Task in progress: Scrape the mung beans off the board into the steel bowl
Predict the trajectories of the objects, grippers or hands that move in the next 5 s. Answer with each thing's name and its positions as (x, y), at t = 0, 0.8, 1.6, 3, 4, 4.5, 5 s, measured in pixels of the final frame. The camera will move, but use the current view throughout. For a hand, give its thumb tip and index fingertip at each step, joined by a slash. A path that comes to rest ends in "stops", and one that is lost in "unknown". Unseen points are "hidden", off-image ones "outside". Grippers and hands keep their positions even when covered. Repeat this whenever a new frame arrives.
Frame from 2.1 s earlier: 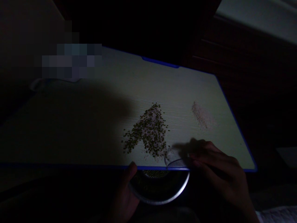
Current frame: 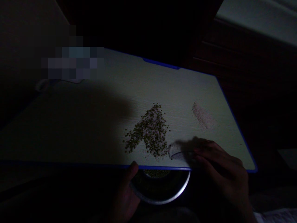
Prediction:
metal spoon: (181, 151) (181, 146) (181, 138) (183, 142) (184, 150) (181, 158) (184, 153)
right hand: (197, 160)/(193, 153) (196, 158)/(193, 151) (196, 143)/(192, 140) (201, 152)/(195, 146) (204, 158)/(200, 153) (200, 166)/(195, 160) (201, 167)/(201, 158)

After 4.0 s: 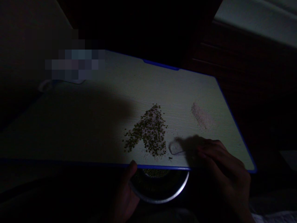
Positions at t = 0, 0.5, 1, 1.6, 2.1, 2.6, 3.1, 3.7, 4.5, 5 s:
metal spoon: (183, 149) (179, 158) (183, 152) (180, 156) (178, 151) (178, 153) (177, 156) (175, 156) (173, 164) (179, 142)
right hand: (202, 158)/(198, 152) (198, 166)/(193, 159) (200, 167)/(199, 157) (202, 167)/(198, 162) (198, 163)/(194, 159) (197, 164)/(191, 160) (196, 166)/(189, 163) (192, 166)/(186, 161) (193, 171)/(187, 167) (198, 156)/(194, 147)

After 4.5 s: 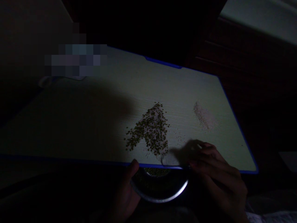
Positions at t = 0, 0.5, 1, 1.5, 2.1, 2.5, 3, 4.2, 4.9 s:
metal spoon: (175, 164) (181, 142) (178, 148) (181, 152) (182, 148) (183, 154) (181, 156) (182, 156) (182, 160)
right hand: (195, 171)/(190, 167) (200, 156)/(197, 147) (200, 156)/(193, 153) (201, 159)/(198, 155) (200, 159)/(198, 154) (203, 161)/(200, 158) (198, 163)/(194, 158) (203, 163)/(199, 160) (202, 166)/(198, 162)

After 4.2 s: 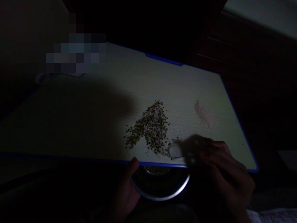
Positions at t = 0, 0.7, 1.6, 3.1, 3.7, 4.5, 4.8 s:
metal spoon: (182, 154) (182, 158) (186, 136) (181, 152) (178, 156) (189, 131) (187, 137)
right hand: (203, 162)/(200, 158) (202, 164)/(199, 161) (205, 152)/(202, 143) (200, 159)/(195, 155) (197, 165)/(193, 162) (207, 145)/(205, 138) (204, 148)/(202, 142)

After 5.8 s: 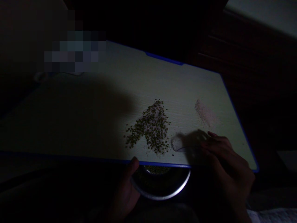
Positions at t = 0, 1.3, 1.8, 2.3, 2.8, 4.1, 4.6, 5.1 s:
metal spoon: (185, 145) (186, 136) (182, 149) (181, 153) (182, 160) (182, 157) (180, 153) (178, 157)
right hand: (203, 152)/(201, 149) (203, 149)/(201, 142) (203, 155)/(200, 151) (199, 161)/(196, 157) (201, 164)/(200, 162) (200, 164)/(200, 159) (198, 163)/(196, 159) (196, 166)/(194, 161)

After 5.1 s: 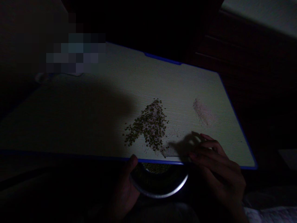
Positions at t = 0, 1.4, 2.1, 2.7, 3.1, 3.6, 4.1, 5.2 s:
metal spoon: (176, 154) (176, 139) (184, 155) (177, 157) (186, 138) (176, 140) (177, 149) (175, 145)
right hand: (194, 163)/(191, 157) (195, 152)/(188, 146) (203, 162)/(200, 159) (195, 163)/(192, 161) (201, 152)/(199, 145) (192, 148)/(187, 143) (194, 158)/(191, 153) (193, 156)/(188, 152)

